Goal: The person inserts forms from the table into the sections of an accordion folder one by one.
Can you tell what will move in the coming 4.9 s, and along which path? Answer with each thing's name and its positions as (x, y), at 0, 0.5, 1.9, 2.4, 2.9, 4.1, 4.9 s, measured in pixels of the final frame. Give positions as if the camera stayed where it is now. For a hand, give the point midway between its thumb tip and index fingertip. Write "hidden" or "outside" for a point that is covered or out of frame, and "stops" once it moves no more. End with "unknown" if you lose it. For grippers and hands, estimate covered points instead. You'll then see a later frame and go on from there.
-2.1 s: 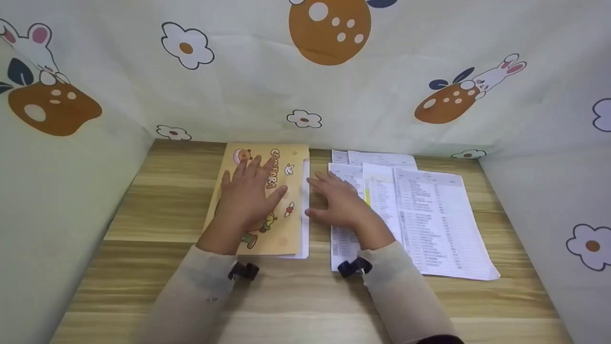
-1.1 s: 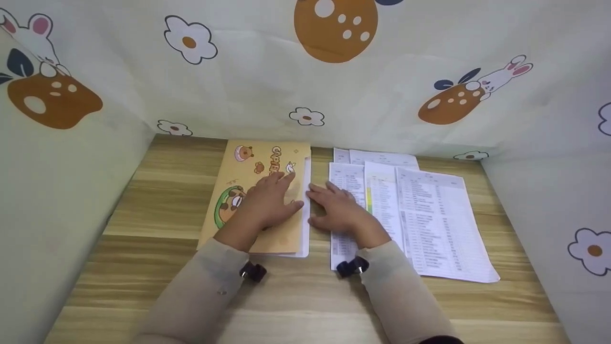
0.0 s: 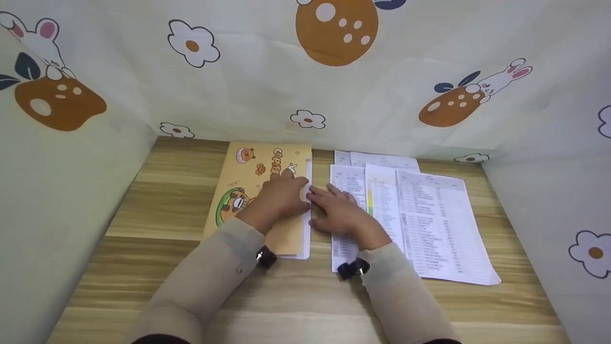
left hand: (305, 195) (306, 195) (281, 166) (273, 158) (266, 152) (251, 148) (247, 148)

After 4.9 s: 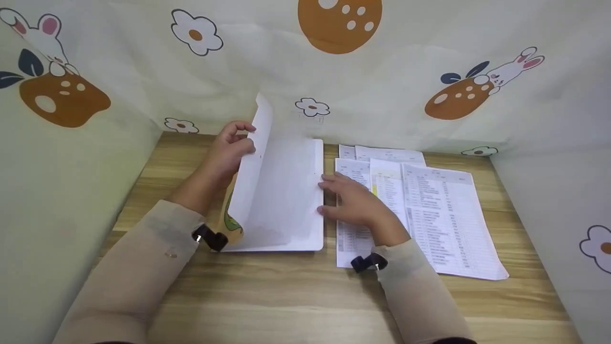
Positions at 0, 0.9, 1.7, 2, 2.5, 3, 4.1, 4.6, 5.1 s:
right hand: (316, 199) (373, 195) (444, 206) (458, 209) (467, 220) (469, 216) (475, 229) (483, 244) (487, 253)

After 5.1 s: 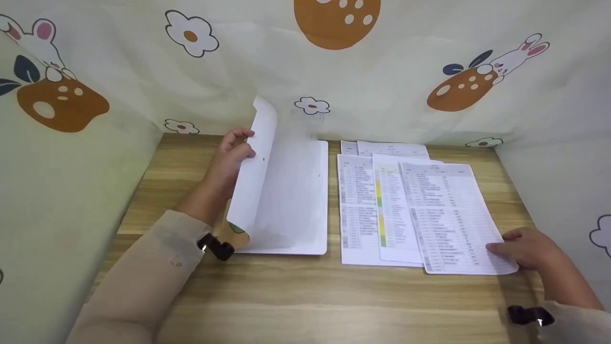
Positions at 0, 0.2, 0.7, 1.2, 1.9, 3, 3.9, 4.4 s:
orange cartoon accordion folder: (278, 190) (278, 190) (278, 191) (279, 191) (279, 192) (277, 190) (269, 192) (264, 193)
printed form with gray margin: (453, 217) (452, 215) (452, 215) (452, 215) (451, 215) (397, 174) (334, 163) (319, 161)
right hand: (494, 246) (495, 235) (491, 225) (487, 216) (482, 220) (435, 176) (375, 155) (360, 150)

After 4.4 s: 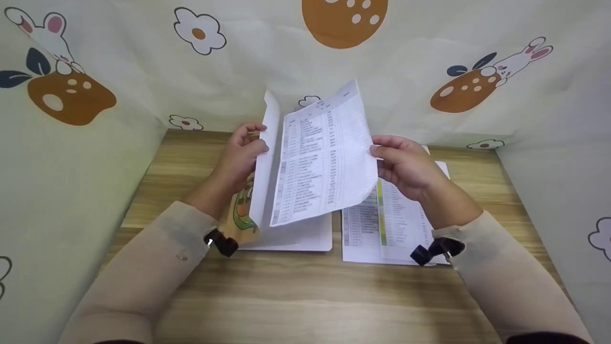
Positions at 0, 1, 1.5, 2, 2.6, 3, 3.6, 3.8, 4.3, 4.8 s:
printed form with gray margin: (323, 160) (300, 165) (298, 164) (291, 164) (290, 165) stops
right hand: (363, 149) (327, 154) (324, 152) (313, 156) (309, 159) (309, 161) (303, 165) (303, 161) (301, 161) (301, 166)

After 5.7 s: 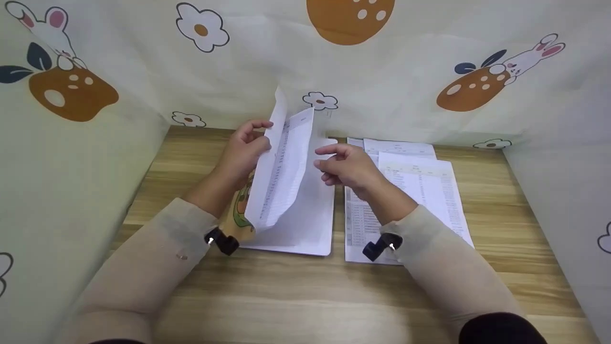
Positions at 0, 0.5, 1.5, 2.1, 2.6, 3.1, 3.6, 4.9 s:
right hand: (311, 163) (367, 165) (450, 189) (450, 206) (452, 210) (450, 209) (449, 211) (463, 202)

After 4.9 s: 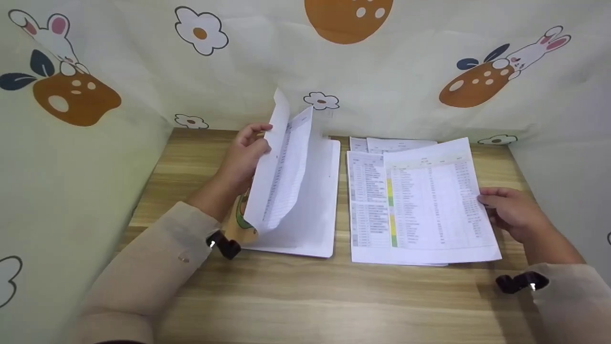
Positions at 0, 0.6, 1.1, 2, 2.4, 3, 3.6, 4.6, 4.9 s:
printed form with gray margin: (288, 168) (288, 168) (288, 168) (293, 170) (296, 170) (300, 170) (302, 171) (306, 175) (306, 174)
printed form with yellow-green margin: (435, 204) (430, 202) (428, 201) (398, 169) (385, 164) (373, 163) (369, 165) (361, 166) (357, 165)
left hand: (266, 139) (266, 140) (266, 141) (267, 141) (270, 143) (272, 143) (273, 144) (279, 147) (277, 147)
right hand: (468, 200) (461, 199) (460, 199) (434, 171) (422, 165) (411, 162) (406, 161) (402, 159) (400, 158)

